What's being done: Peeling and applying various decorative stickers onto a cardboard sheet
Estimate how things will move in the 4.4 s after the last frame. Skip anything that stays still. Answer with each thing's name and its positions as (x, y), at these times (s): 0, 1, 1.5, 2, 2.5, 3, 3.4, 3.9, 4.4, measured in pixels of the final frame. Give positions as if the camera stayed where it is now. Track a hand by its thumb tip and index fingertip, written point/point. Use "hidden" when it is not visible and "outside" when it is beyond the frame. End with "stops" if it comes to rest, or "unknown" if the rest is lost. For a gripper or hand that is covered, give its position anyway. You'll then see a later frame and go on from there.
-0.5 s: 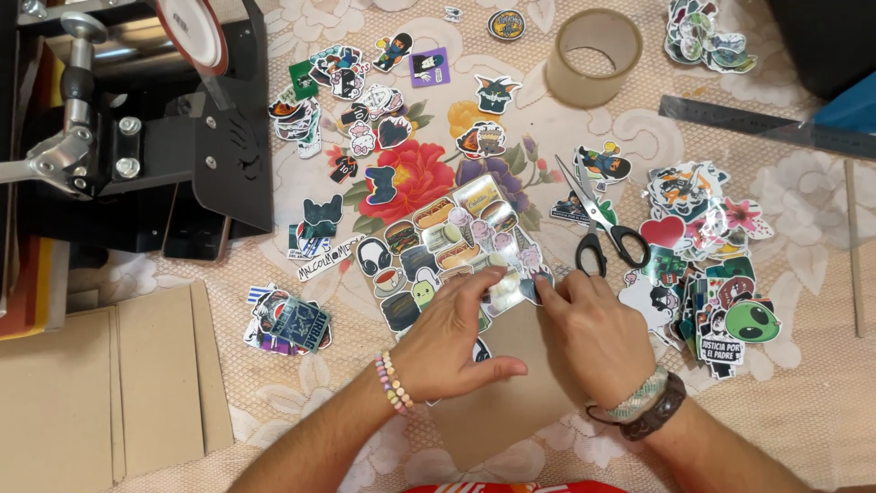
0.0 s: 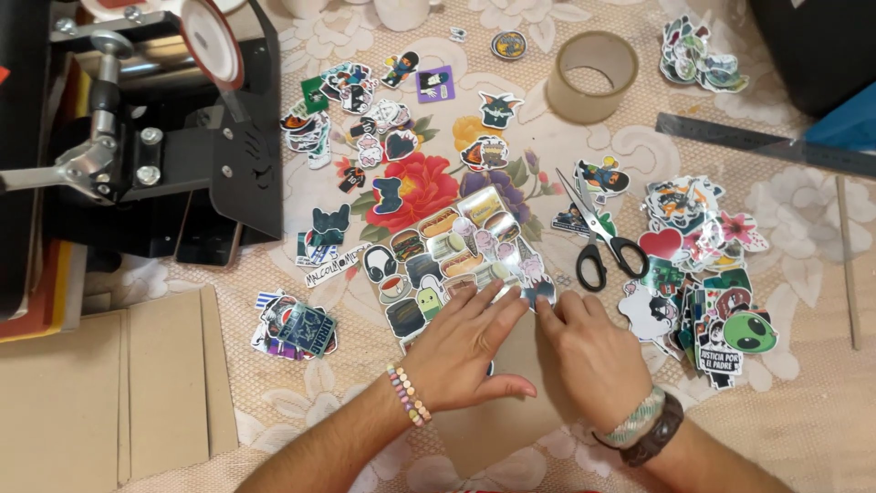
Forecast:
small piece of clear tape: hidden hidden hidden hidden (525, 334) (525, 334) (512, 305) (505, 327) (504, 332)
left hand: (532, 397)/(525, 300) (186, 118)/(218, 90) (213, 106)/(215, 111) (371, 233)/(373, 211) (502, 346)/(523, 333) (490, 354)/(526, 337) (469, 303)/(433, 252) (473, 352)/(487, 344) (473, 346)/(479, 351)
right hand: (551, 341)/(543, 297) (539, 309)/(542, 282) (540, 307)/(541, 280) (536, 309)/(543, 282) (522, 336)/(529, 312) (533, 330)/(538, 317) (548, 309)/(548, 307) (523, 329)/(519, 322) (525, 333)/(523, 324)

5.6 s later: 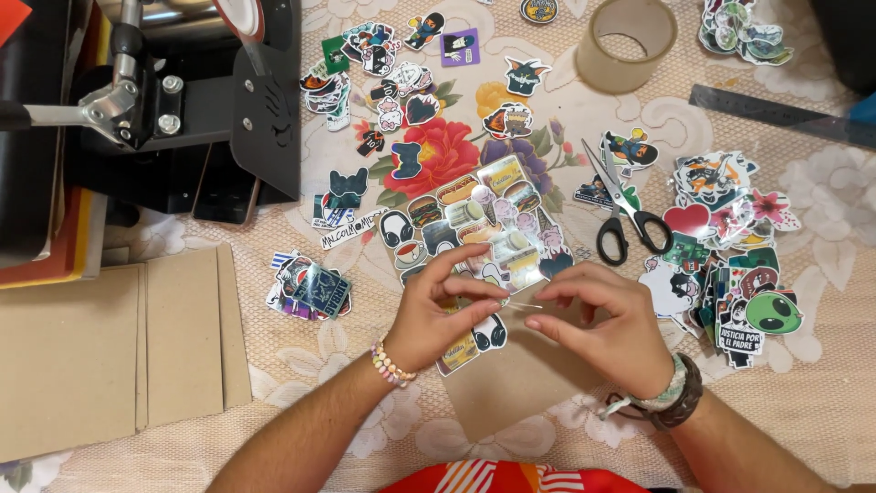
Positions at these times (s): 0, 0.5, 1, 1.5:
small piece of clear tape: (520, 307) (522, 306) (517, 301) (540, 305)
left hand: (495, 307)/(486, 248) (501, 310)/(509, 275) (490, 300)/(505, 286) (479, 292)/(495, 269)
right hand: (528, 322)/(536, 295) (535, 303)/(533, 303) (546, 313)/(532, 306) (548, 304)/(545, 300)

